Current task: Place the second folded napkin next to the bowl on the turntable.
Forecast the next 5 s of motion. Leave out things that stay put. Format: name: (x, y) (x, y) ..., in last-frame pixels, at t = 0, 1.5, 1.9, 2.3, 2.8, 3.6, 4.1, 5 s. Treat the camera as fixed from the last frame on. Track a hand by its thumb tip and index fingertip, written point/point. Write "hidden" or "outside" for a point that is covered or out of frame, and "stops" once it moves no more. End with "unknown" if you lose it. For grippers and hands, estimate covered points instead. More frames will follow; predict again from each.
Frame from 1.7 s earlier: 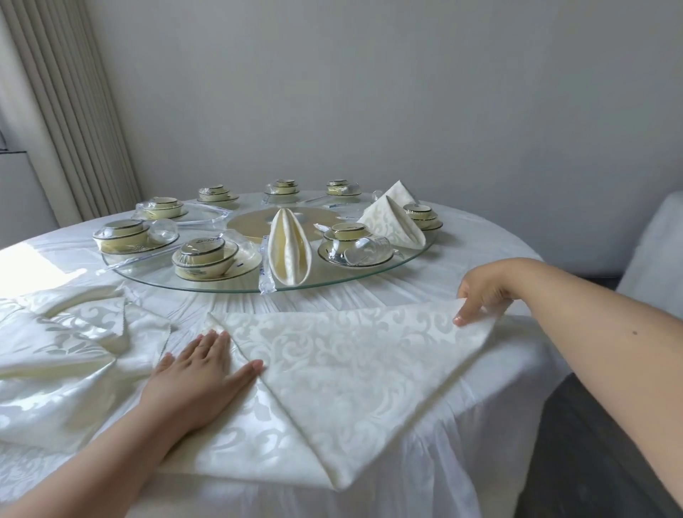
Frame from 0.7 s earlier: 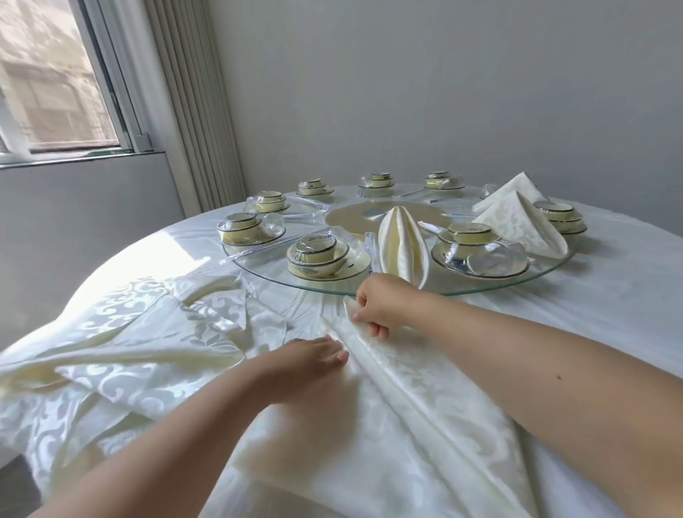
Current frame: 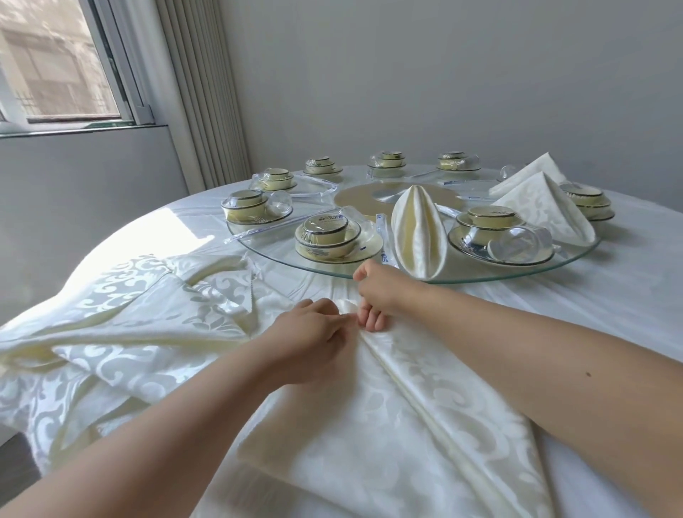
cream patterned cloth napkin: (411, 422) (406, 414) (408, 377) (479, 130) (490, 405) (456, 399) (465, 404) (506, 399)
left hand: (351, 327)/(360, 319) (336, 357)/(294, 331) (353, 321)/(325, 311) (440, 72)/(399, 78) (437, 405)/(416, 397) (410, 369)/(385, 374) (433, 371)/(453, 372) (503, 435)/(477, 384)
right hand: (370, 292)/(347, 285) (388, 335)/(404, 309) (405, 293)/(419, 284) (552, 65)/(558, 89) (533, 376)/(569, 391) (483, 363)/(518, 369) (474, 362)/(442, 351) (395, 328)/(434, 334)

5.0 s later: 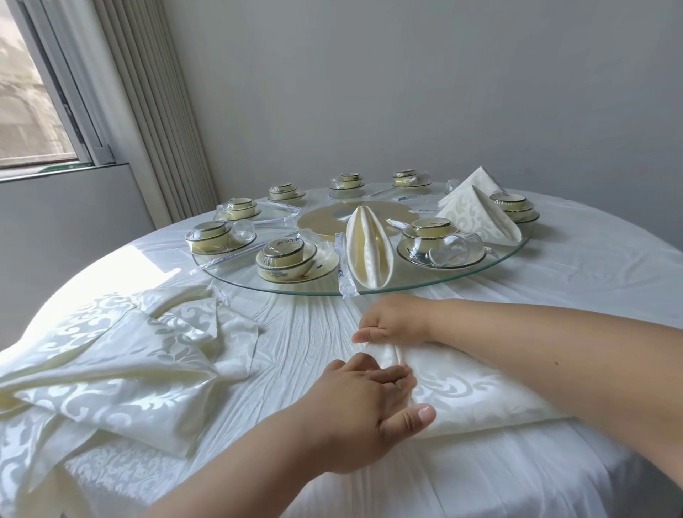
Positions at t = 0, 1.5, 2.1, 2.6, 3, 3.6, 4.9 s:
cream patterned cloth napkin: (443, 385) (458, 437) (457, 438) (424, 362) (410, 361) (409, 360) (402, 361)
left hand: (429, 411)/(420, 375) (465, 464)/(440, 381) (438, 512)/(467, 428) (377, 330)/(380, 360) (367, 330)/(362, 353) (363, 334)/(359, 349) (418, 367)/(388, 322)
right hand: (350, 336)/(384, 337) (503, 360)/(423, 374) (514, 386)/(442, 404) (444, 355)/(463, 358) (427, 332)/(459, 346) (438, 331)/(471, 353) (418, 363)/(406, 332)

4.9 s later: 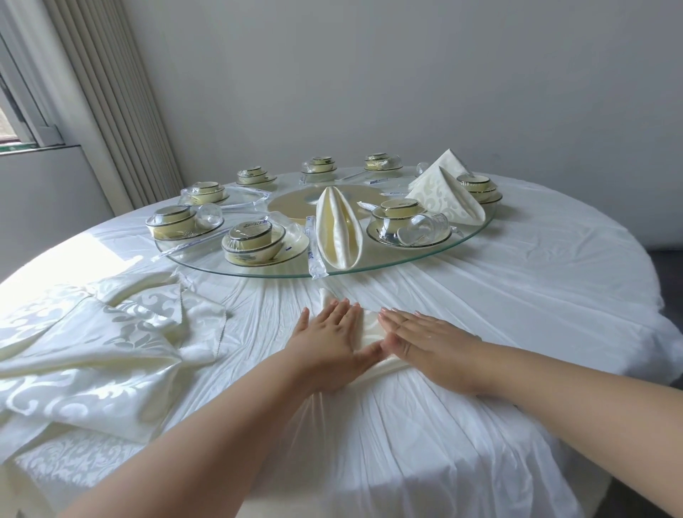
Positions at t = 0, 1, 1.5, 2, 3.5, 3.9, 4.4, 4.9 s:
cream patterned cloth napkin: (370, 336) (368, 330) (370, 330) (377, 315) (335, 294) (348, 283) (358, 274) (363, 220)
round glass turntable: (327, 211) (327, 211) (327, 211) (327, 211) (331, 204) (336, 201) (335, 202) (326, 203)
left hand: (385, 342)/(357, 300) (365, 369)/(368, 355) (357, 361)/(356, 350) (358, 278)/(357, 283) (231, 241)/(228, 277) (279, 239)/(280, 267) (258, 240)/(256, 280) (299, 244)/(285, 287)
right hand: (383, 336)/(375, 309) (414, 362)/(376, 330) (409, 364)/(378, 331) (385, 331)/(418, 341) (358, 281)/(390, 296) (368, 274)/(404, 290) (379, 268)/(413, 284) (377, 208)/(387, 219)

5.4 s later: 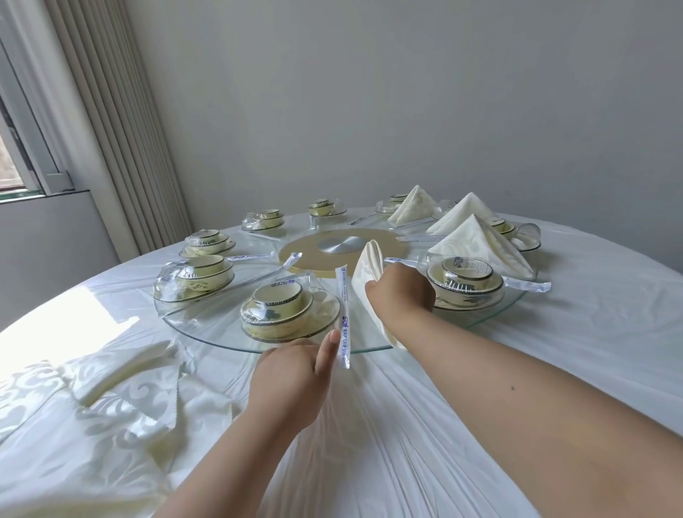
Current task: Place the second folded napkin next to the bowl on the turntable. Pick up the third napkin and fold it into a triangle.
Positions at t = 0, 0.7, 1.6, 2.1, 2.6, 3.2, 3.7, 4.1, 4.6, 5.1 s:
cream patterned cloth napkin: (372, 288) (395, 287) (419, 285) (432, 307) (437, 370) stops
cream patterned cloth napkin: (91, 454) (91, 454) (91, 454) (91, 454) (91, 454) (83, 484) (140, 503) outside outside (343, 502)
left hand: (334, 329)/(312, 377) (377, 282)/(382, 285) (385, 292)/(386, 334) (383, 322)/(371, 357) (360, 485)/(337, 493) (117, 488)/(96, 469) (263, 419)/(250, 481) (353, 429)/(329, 507) outside outside
right hand: (381, 280)/(386, 287) (390, 296)/(401, 280) (413, 289)/(413, 317) (406, 272)/(411, 316) (378, 450)/(382, 401) (384, 454)/(384, 398) (392, 420)/(391, 412) (420, 434)/(367, 472) (416, 492)/(438, 516) (615, 366)/(630, 398)

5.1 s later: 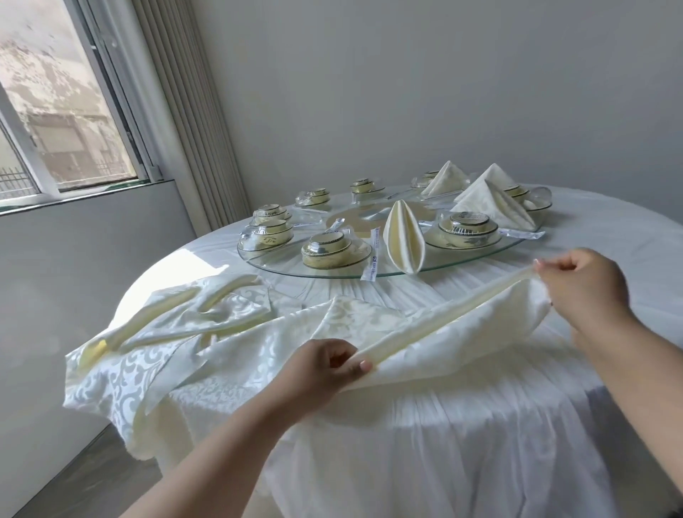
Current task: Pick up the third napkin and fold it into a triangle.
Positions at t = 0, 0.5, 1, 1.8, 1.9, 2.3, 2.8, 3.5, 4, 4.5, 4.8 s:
cream patterned cloth napkin: (368, 347) (390, 368) (408, 350) (416, 339) (416, 340) (435, 342) (444, 353) (431, 346) (390, 324) (390, 321) (401, 317)
left hand: (371, 360)/(350, 379) (395, 346)/(378, 366) (327, 262)/(337, 259) (354, 281)/(353, 287) (336, 305)/(320, 300) (369, 323)/(368, 324) (356, 325)/(343, 334) (348, 325)/(343, 333) (286, 281)/(279, 282) (464, 432)/(450, 396) (424, 334)/(407, 350)
right hand: (533, 257)/(539, 275) (446, 349)/(444, 343) (470, 298)/(477, 311) (448, 289)/(458, 281) (422, 310)/(428, 299) (377, 245)/(377, 239) (423, 251)/(426, 233) (397, 229)/(406, 234) (411, 190)/(415, 187) (461, 336)/(466, 343) (514, 316)/(508, 311)

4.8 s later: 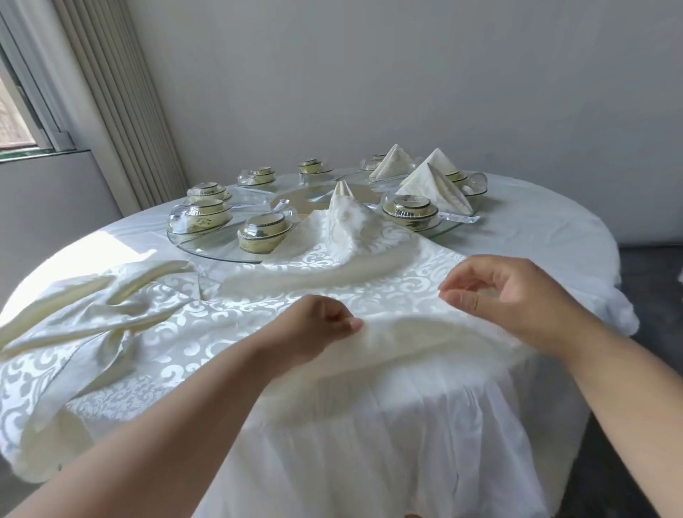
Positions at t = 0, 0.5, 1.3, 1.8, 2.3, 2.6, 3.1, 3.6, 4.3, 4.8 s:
cream patterned cloth napkin: (336, 304) (342, 298) (342, 293) (372, 319) (358, 319) (357, 316) (356, 318) (367, 311) (368, 351) (382, 331)
left hand: (362, 321)/(344, 338) (325, 280)/(324, 280) (342, 287)/(335, 301) (301, 274)/(286, 303) (315, 283)/(306, 302) (315, 291)/(309, 309) (300, 297)/(292, 307) (296, 297)/(288, 309) (319, 307)/(309, 327) (325, 291)/(306, 299)
right hand: (446, 301)/(442, 295) (393, 327)/(382, 295) (415, 256)/(419, 266) (433, 239)/(447, 258) (514, 325)/(541, 331) (509, 327)/(524, 341) (505, 316)/(511, 333) (558, 248)/(535, 257) (419, 293)/(432, 297) (397, 251)/(416, 255)

